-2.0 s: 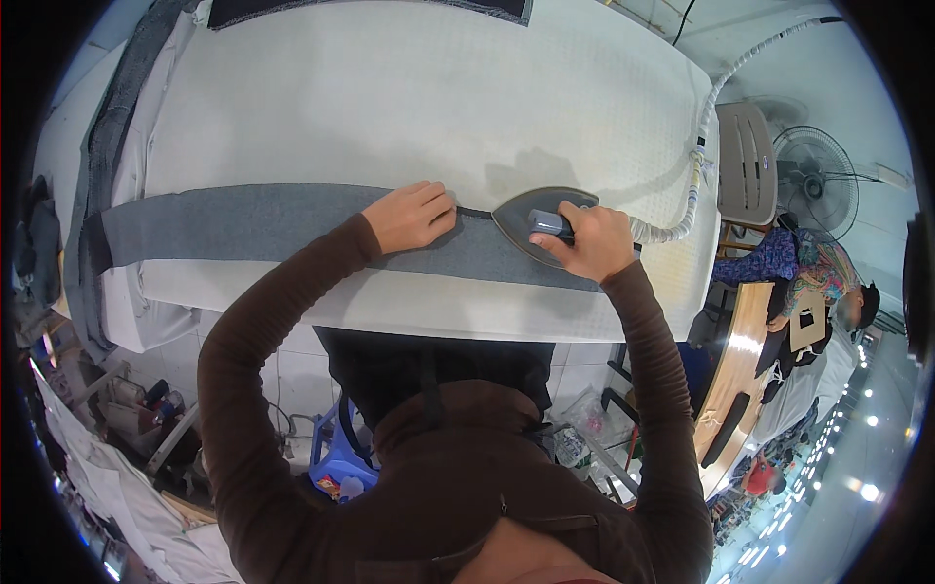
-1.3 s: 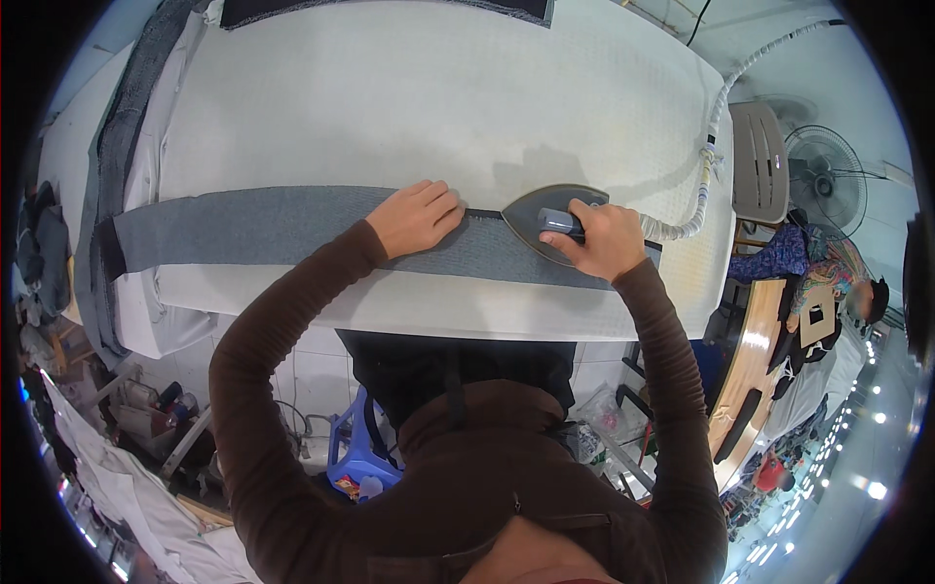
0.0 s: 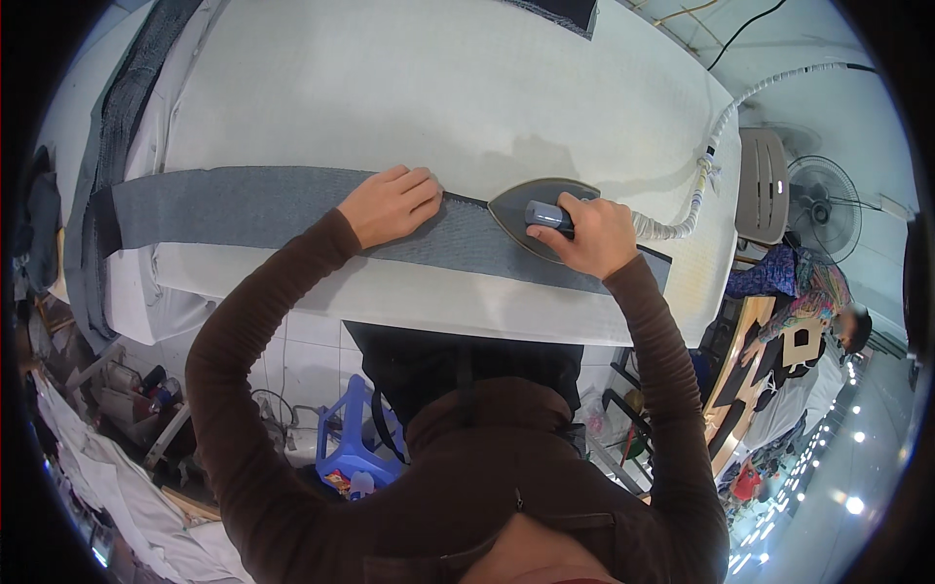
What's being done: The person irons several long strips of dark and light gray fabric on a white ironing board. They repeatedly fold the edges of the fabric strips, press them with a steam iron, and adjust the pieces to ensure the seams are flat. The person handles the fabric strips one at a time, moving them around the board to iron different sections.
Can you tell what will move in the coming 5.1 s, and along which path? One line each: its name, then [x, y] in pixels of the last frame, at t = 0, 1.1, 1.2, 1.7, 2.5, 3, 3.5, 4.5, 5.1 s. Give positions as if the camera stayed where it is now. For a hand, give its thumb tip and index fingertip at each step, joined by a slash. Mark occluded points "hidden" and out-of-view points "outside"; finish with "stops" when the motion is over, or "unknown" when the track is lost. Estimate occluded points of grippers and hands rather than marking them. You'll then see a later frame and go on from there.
steam iron: [551, 219] [685, 228] [683, 201] [688, 168] [688, 168] [688, 168] [688, 168] [630, 218] [621, 235]
long gray fabric strip: [373, 216] [465, 235] [466, 232] [469, 234] [489, 236] [486, 236] stops
left hand: [421, 206]/[437, 192] [420, 186]/[410, 189] [418, 183]/[407, 182] [413, 191]/[410, 184] [497, 210]/[499, 200] [458, 198]/[469, 195] [459, 211]/[475, 203] [456, 218]/[478, 209] [454, 219]/[478, 206]
right hand: [531, 231]/[568, 218] [686, 221]/[696, 220] [685, 187]/[696, 191] [657, 260]/[656, 270] [697, 271]/[700, 277] [565, 230]/[564, 219] [577, 229]/[578, 220] [641, 218]/[646, 212] [611, 246]/[632, 238]

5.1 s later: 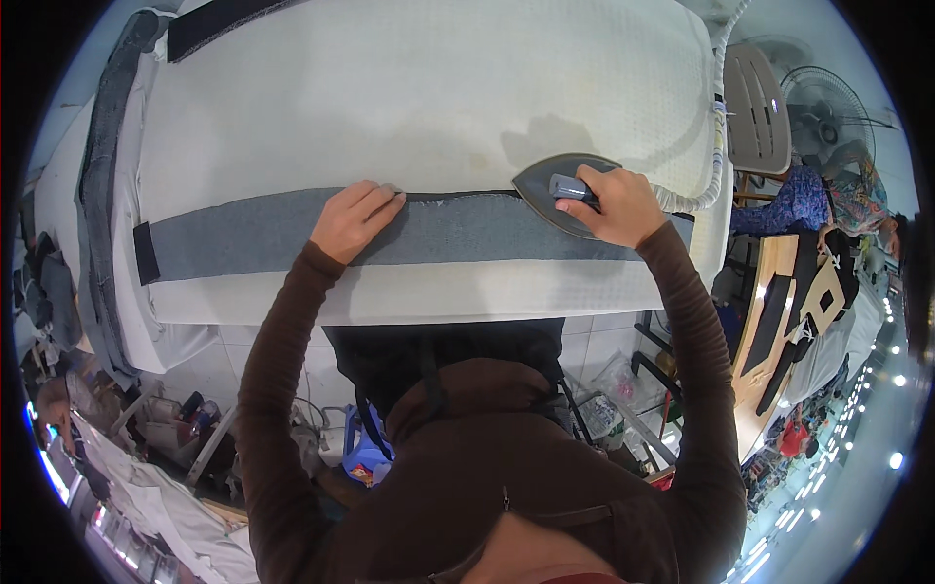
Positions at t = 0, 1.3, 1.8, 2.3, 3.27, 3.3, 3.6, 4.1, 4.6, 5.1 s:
steam iron: [573, 191] [496, 192] [478, 193] [515, 189] [460, 189] [455, 189] [446, 191] [429, 192] [408, 187] [409, 188]
long gray fabric strip: [421, 229] [388, 231] [375, 229] [376, 231] [370, 231] [369, 232] [361, 232] [355, 232] [349, 235] [345, 234]
left hand: [383, 212]/[400, 195] [377, 207]/[388, 189] [350, 208]/[361, 191] [348, 218]/[365, 196] [342, 215]/[347, 199] [341, 214]/[346, 200] [324, 216]/[324, 205] [303, 217]/[307, 196] [292, 215]/[293, 201] [280, 221]/[280, 212]
right hand: [560, 206]/[589, 192] [476, 214]/[514, 191] [458, 217]/[493, 192] [501, 200]/[529, 183] [428, 211]/[469, 185] [423, 211]/[463, 185] [414, 215]/[452, 190] [395, 216]/[434, 190] [374, 213]/[411, 185] [371, 213]/[407, 185]

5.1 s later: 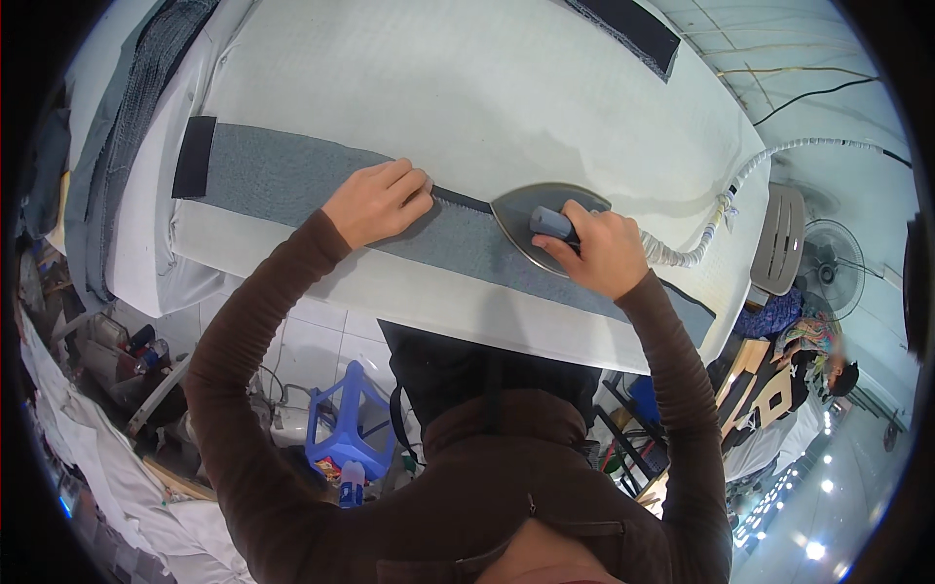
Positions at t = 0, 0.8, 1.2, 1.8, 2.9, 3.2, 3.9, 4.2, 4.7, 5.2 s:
steam iron: [554, 225] [530, 216] [514, 205] [499, 202] [520, 199] [616, 170] [630, 156] stops
long gray fabric strip: [491, 245] [484, 243] [481, 238] [470, 235] [463, 242] [476, 235] [498, 239] [548, 255] [561, 270] [535, 249]
left hand: [409, 198]/[420, 190] [383, 188]/[398, 173] [376, 185]/[388, 171] [363, 174]/[370, 163] [342, 168]/[346, 157] [357, 170]/[379, 149] [399, 187]/[395, 171] [425, 198]/[416, 182] [474, 239]/[477, 201] [530, 276]/[527, 244]
right hand: [537, 240]/[575, 229] [512, 233]/[551, 217] [498, 222]/[537, 206] [480, 220]/[522, 201] [514, 215]/[547, 193] [621, 155]/[641, 148] [690, 340]/[687, 341] [701, 310]/[696, 318] [717, 327]/[717, 327] [729, 320]/[738, 319]

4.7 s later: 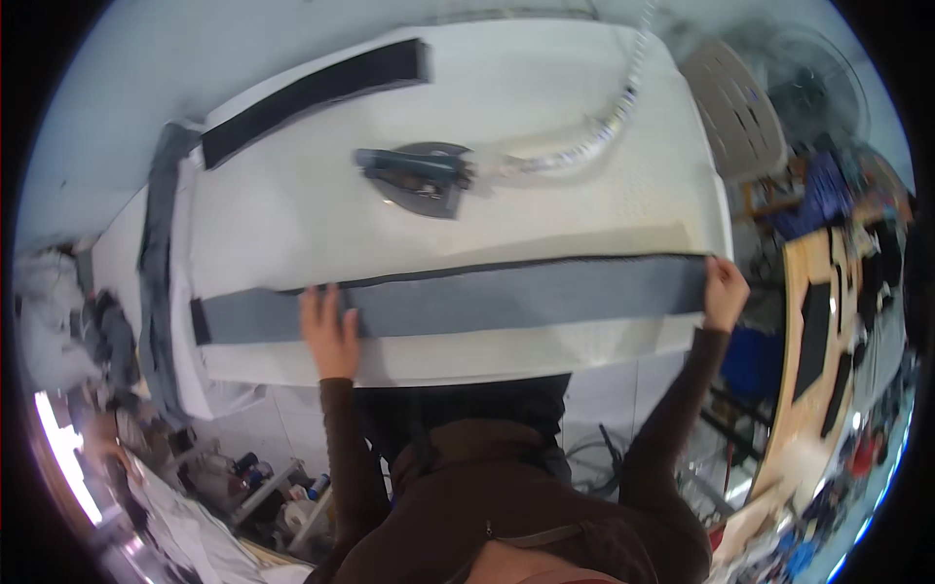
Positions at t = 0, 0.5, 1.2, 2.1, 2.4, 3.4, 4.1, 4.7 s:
long gray fabric strip: [456, 299] [472, 287] [435, 296] [454, 299] [456, 298] [429, 301] [457, 283] [442, 277]
left hand: [348, 312]/[331, 285] [390, 321]/[372, 298] [206, 330]/[198, 328] [332, 291]/[331, 278] [339, 289]/[337, 279] [383, 314]/[357, 282] [409, 307]/[382, 275] [390, 295]/[366, 272]
right hand: [711, 256]/[715, 257] [731, 239]/[743, 230] [541, 319]/[548, 298] [368, 283]/[359, 275] [370, 282]/[363, 275] [406, 322]/[393, 298] [415, 177]/[427, 140] [398, 176]/[424, 160]

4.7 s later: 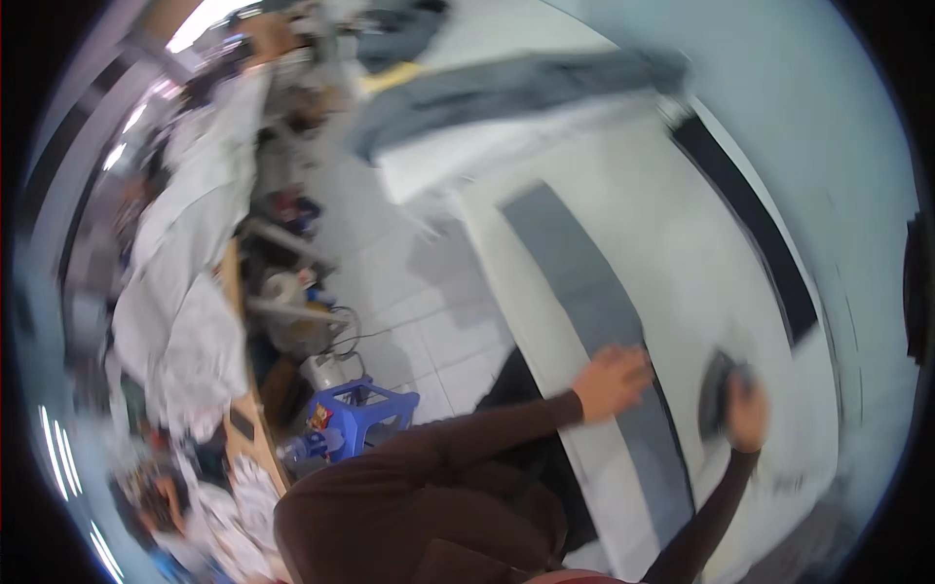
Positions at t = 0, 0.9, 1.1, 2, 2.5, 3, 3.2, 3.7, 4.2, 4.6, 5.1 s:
steam iron: [725, 397] [674, 390] [672, 386] [664, 366] [659, 354] [657, 347] [658, 350] [656, 346] [655, 342] [655, 341] [643, 323]
long gray fabric strip: [644, 420] [638, 438] [637, 439] [638, 436] [638, 428] [635, 425] [635, 424] [634, 419] [634, 420] [633, 416] [635, 410]
left hand: [635, 399]/[648, 369] [617, 310]/[627, 307] [615, 302]/[623, 303] [606, 302]/[619, 303] [597, 285]/[607, 285] [583, 274]/[586, 263] [553, 244]/[556, 227] [585, 244]/[592, 238] [594, 271]/[600, 268] [582, 272]/[590, 269] [580, 270]/[590, 266]
right hand: [736, 375]/[744, 382] [665, 385]/[684, 391] [663, 382]/[682, 388] [654, 361]/[675, 370] [649, 349]/[671, 357] [647, 343]/[670, 352] [648, 346]/[670, 354] [646, 342]/[668, 349] [646, 340]/[668, 346] [648, 338]/[670, 344] [633, 322]/[659, 329]

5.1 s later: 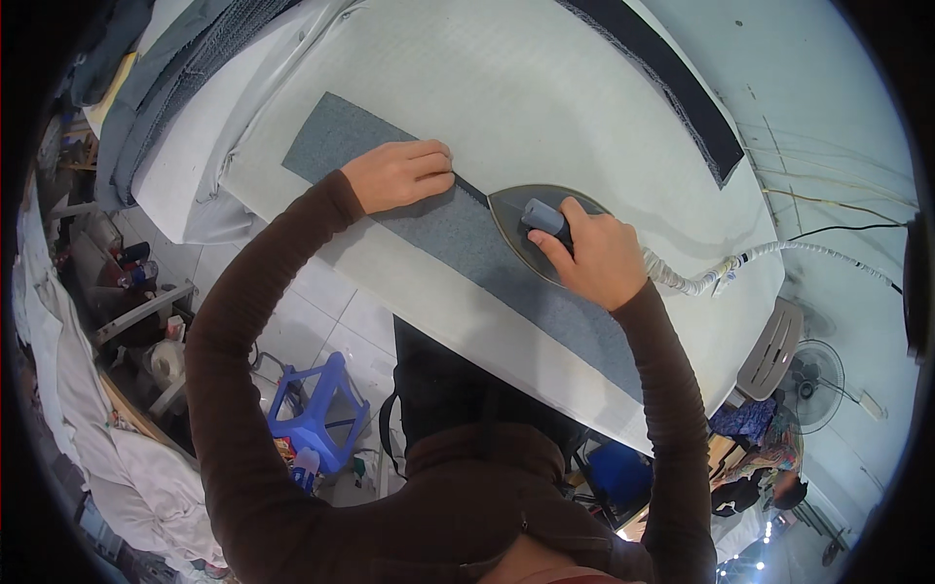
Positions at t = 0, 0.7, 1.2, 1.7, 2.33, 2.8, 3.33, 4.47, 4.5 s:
steam iron: [548, 229] [526, 215] [520, 210] [509, 204] [501, 194] [483, 186] [476, 180] [446, 161] [444, 160]
left hand: [431, 184]/[442, 176] [408, 161]/[428, 152] [404, 160]/[411, 155] [392, 157]/[411, 143] [397, 156]/[406, 144] [377, 136]/[384, 131] [354, 137]/[357, 130] [344, 141]/[355, 127] [341, 142]/[354, 127]
right hand: [535, 234]/[570, 227] [512, 221]/[550, 210] [505, 216]/[543, 205] [494, 208]/[534, 200] [484, 193]/[522, 185] [463, 186]/[503, 179] [459, 178]/[498, 170] [429, 156]/[470, 148] [427, 155]/[468, 147]

